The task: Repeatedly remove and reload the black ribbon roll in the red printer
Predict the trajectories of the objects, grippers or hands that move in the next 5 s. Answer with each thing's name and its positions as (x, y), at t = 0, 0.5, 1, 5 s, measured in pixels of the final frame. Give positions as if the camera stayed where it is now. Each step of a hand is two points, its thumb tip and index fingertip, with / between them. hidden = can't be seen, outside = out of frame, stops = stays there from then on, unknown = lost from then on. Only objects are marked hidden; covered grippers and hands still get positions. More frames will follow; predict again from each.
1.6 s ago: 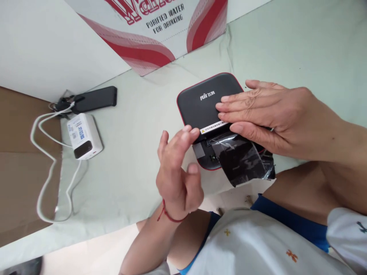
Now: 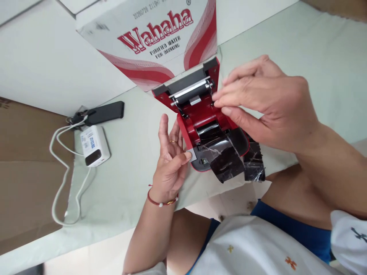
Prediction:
black ribbon roll with long smooth tail: (218, 149) (215, 146) (215, 140) hidden
black ribbon roll with crinkled tail: (254, 162) (254, 162) (254, 162) (224, 157)
left hand: (196, 153)/(168, 114) (195, 152)/(182, 124) (194, 152)/(183, 128) (213, 173)/(225, 172)
right hand: (225, 107)/(211, 115) (217, 125)/(219, 129) (220, 115)/(214, 123) unknown

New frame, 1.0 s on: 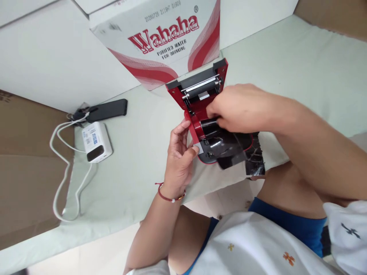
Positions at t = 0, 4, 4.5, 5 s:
red printer with black hinged lid: (206, 113) hidden hidden (212, 122)
black ribbon roll with long smooth tail: (219, 136) hidden hidden (266, 109)
black ribbon roll with crinkled tail: (255, 159) (228, 151) (220, 148) (220, 148)
left hand: (201, 145)/(190, 123) (218, 166)/(230, 164) (209, 154)/(194, 125) (202, 146)/(174, 111)

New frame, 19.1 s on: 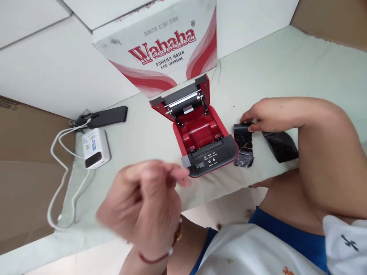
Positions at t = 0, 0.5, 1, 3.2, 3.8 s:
black ribbon roll with long smooth tail: (280, 143) (268, 145) (249, 148) (217, 168) (217, 168)

